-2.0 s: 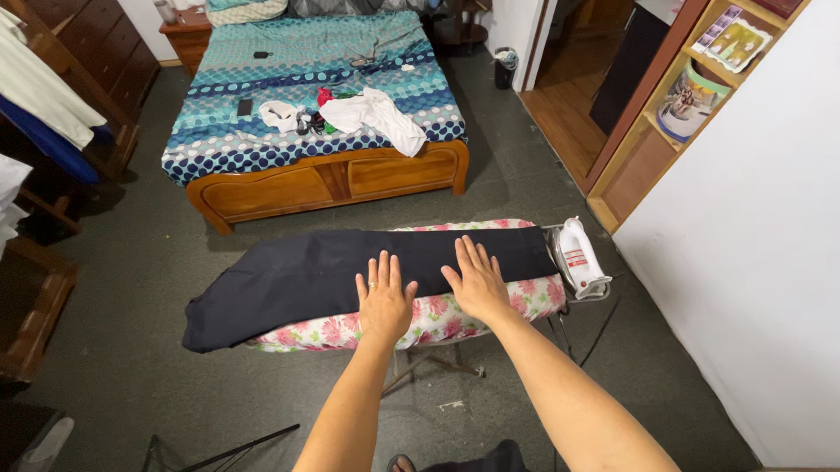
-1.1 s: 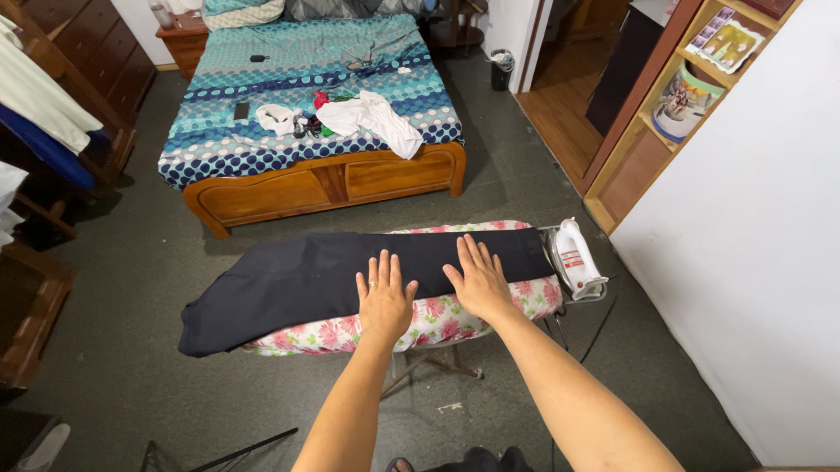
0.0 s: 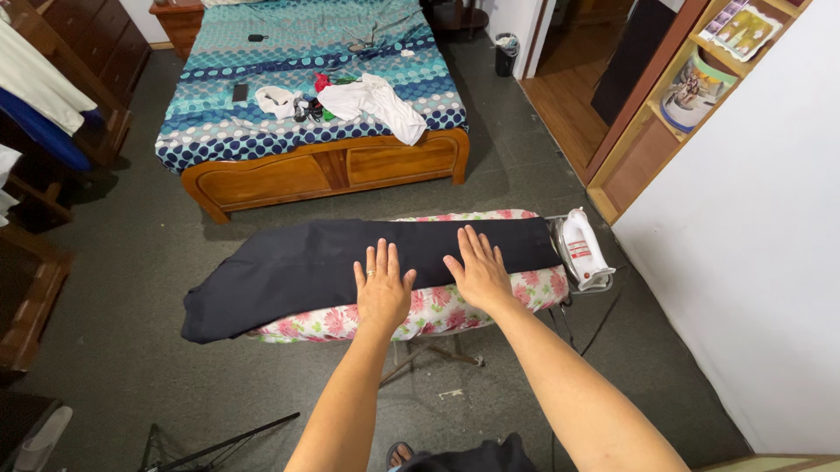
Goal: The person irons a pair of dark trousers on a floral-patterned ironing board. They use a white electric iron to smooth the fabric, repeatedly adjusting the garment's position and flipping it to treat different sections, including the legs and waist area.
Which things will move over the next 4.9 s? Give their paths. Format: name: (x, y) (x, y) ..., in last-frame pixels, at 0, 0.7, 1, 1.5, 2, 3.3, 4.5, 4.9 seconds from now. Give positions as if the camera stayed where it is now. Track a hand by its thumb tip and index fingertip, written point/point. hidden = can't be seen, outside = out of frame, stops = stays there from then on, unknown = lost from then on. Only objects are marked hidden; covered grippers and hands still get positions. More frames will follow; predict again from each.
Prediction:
dark navy trousers: (358, 261) (358, 261) (358, 261) (358, 261) (382, 285) (390, 316) (360, 340) (360, 340)
white electric iron: (583, 250) (583, 250) (583, 250) (583, 250) (583, 250) (583, 250) (551, 270) (554, 269)
left hand: (412, 272)/(390, 245) (396, 467)/outside (412, 468)/outside (347, 316)/(350, 320) (326, 321)/(319, 329) (303, 239)/(296, 241) (440, 295)/(410, 270) (443, 297)/(410, 268)
right hand: (448, 257)/(463, 230) outside/(480, 468) (482, 400)/(483, 395) (522, 254)/(542, 235) (548, 261)/(567, 258) (583, 252)/(591, 254) (548, 263)/(563, 266) (551, 260)/(567, 258)

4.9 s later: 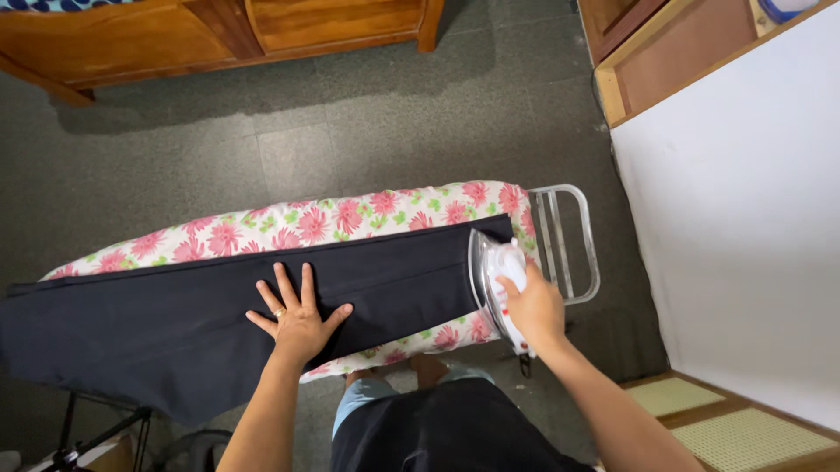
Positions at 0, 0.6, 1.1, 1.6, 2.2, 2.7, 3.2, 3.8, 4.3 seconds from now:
white electric iron: (501, 286) (506, 263) (494, 280) (475, 291) (453, 278) (423, 289) (401, 290) (403, 287) (417, 311)
left hand: (352, 310)/(305, 265) (352, 312)/(304, 266) (353, 313)/(307, 270) (344, 312)/(307, 269) (329, 294)/(295, 264) (317, 340)/(301, 312) (321, 339)/(303, 305) (317, 336)/(299, 303) (335, 262)/(328, 253)
right hand: (499, 276)/(522, 267) (503, 249)/(525, 251) (506, 292)/(510, 270) (486, 308)/(477, 281) (448, 279)/(459, 261) (435, 299)/(427, 278) (399, 303)/(399, 276) (397, 297)/(405, 274) (414, 334)/(419, 316)

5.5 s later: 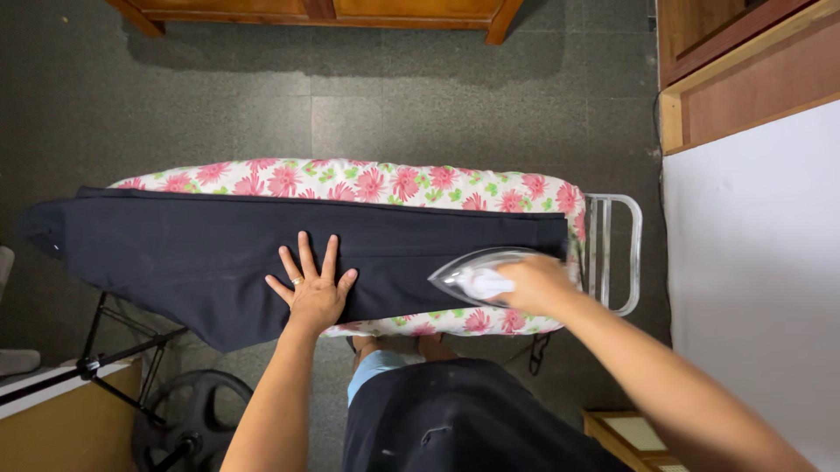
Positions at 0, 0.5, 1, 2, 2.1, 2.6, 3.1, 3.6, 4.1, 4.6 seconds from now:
dark navy trousers: (294, 264) (294, 264) (294, 264) (294, 264) (294, 264) (294, 264) (294, 264) (294, 264) (294, 264) (319, 264)
white electric iron: (491, 278) (470, 265) (444, 246) (521, 258) (531, 257) (538, 263) (420, 264) (540, 259) (483, 261) (432, 250)
left hand: (356, 271)/(333, 238) (354, 271)/(331, 237) (352, 274)/(330, 239) (355, 268)/(331, 234) (356, 270)/(333, 235) (355, 270)/(331, 236) (347, 267)/(332, 234) (350, 265)/(334, 233) (288, 216)/(293, 186) (136, 294)/(185, 294)
right hand: (491, 300)/(493, 277) (472, 278)/(478, 252) (436, 241)/(453, 231) (517, 255)/(533, 255) (522, 249)/(541, 250) (535, 265)/(552, 255) (407, 272)/(425, 259) (537, 248)/(553, 250) (475, 275)/(491, 256) (427, 259)/(441, 235)

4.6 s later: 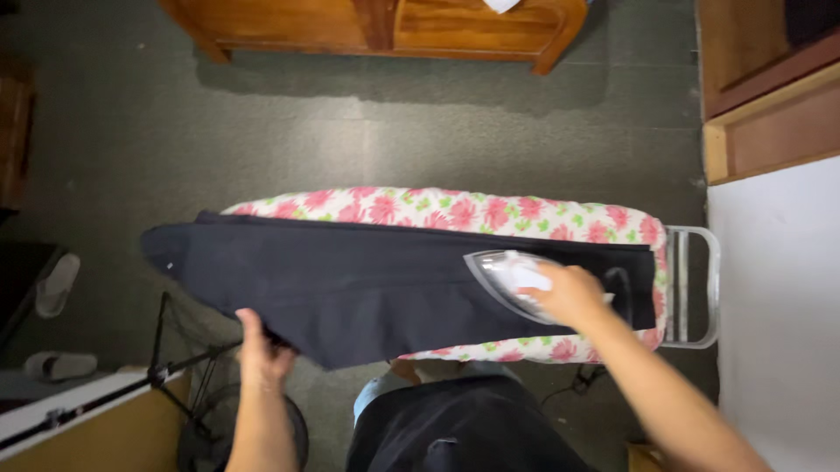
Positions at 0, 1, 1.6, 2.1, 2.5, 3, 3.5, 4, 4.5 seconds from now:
dark navy trousers: (388, 288) (388, 326) (367, 321) (378, 316) stops
white electric iron: (521, 283) (407, 295) (454, 301) (462, 289) (464, 288) (416, 313) (425, 337) (443, 326) (439, 291)
left hand: (241, 308)/(274, 310) (242, 377)/(217, 405) (261, 273)/(260, 270) (246, 380)/(253, 379) (200, 344)/(181, 331) (333, 333)/(315, 307) (338, 336)/(325, 303) (338, 335)/(323, 301) (337, 334)/(319, 301)
right hand: (518, 292)/(529, 269) (400, 306)/(404, 280) (452, 314)/(470, 291) (463, 295)/(477, 274) (465, 295)/(483, 277) (413, 335)/(424, 306) (439, 361)/(428, 338) (448, 347)/(451, 328) (431, 298)/(450, 276)

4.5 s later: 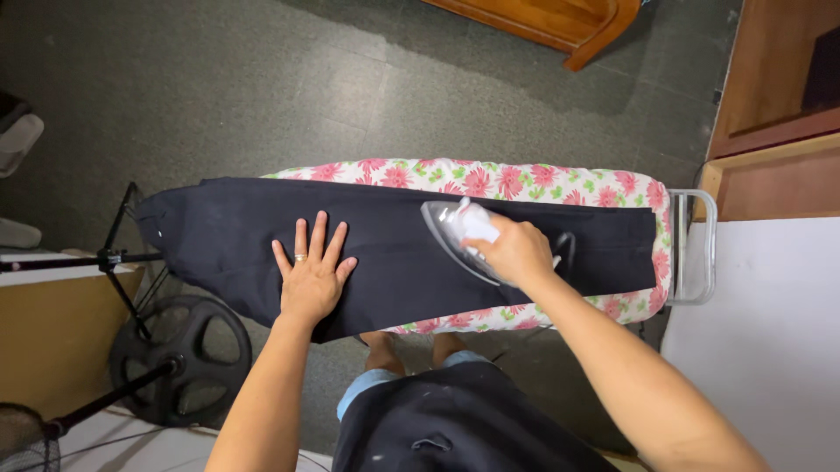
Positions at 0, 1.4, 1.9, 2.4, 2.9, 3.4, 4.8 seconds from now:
dark navy trousers: (388, 256) (388, 256) (388, 256) (388, 256) (388, 256) (395, 261) (429, 269)
white electric iron: (471, 240) (459, 240) (380, 238) (347, 224) (404, 283) (529, 291) (725, 269)
left hand: (354, 264)/(341, 226) (425, 230)/(429, 202) (384, 289)/(318, 258) (376, 284)/(319, 251) (329, 202)/(327, 186) (340, 194)/(333, 189) (429, 213)/(425, 204)
right hand: (464, 245)/(483, 229) (437, 247)/(451, 225) (372, 248)/(389, 225) (338, 228)/(354, 207) (405, 311)/(405, 292) (522, 285)/(541, 281) (646, 225)/(661, 226)

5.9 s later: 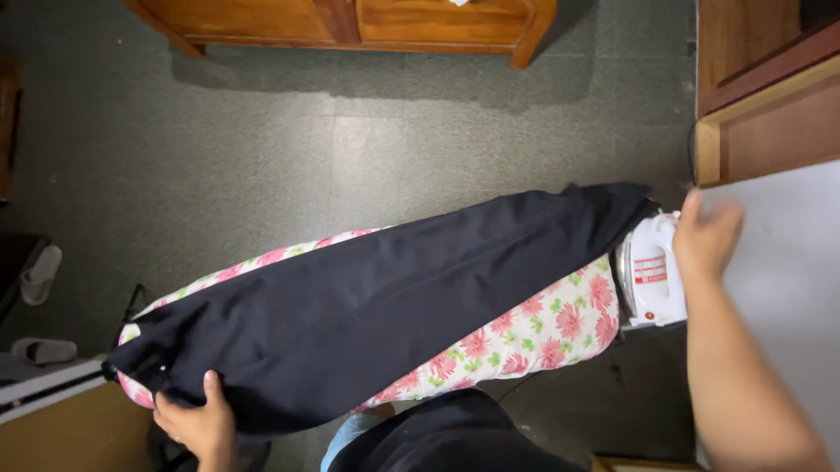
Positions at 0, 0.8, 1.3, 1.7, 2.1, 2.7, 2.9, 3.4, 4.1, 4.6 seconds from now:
dark navy trousers: (367, 311) (328, 316) (328, 316) (328, 316) (328, 316) (328, 316) (317, 324) (352, 307) (352, 310) (345, 312)
white electric iron: (654, 271) (396, 295) (380, 312) (377, 312) (300, 304) (242, 299) (265, 319) (233, 320) (219, 318) (341, 324)
left hand: (217, 366)/(170, 370) (151, 343)/(104, 348) (334, 301)/(334, 278) (337, 301)/(339, 274) (290, 351)/(243, 323) (184, 340)/(168, 317) (150, 322)/(104, 313) (177, 303)/(162, 304) (178, 303)/(161, 304) (166, 277)/(150, 283)
right hand: (692, 196)/(714, 208) (401, 297)/(423, 276) (372, 313)/(393, 297) (367, 315)/(387, 297) (300, 309)/(312, 284) (235, 301)/(258, 280) (265, 324)/(265, 299) (228, 323)/(241, 294) (212, 316)/(237, 295) (359, 331)/(354, 306)

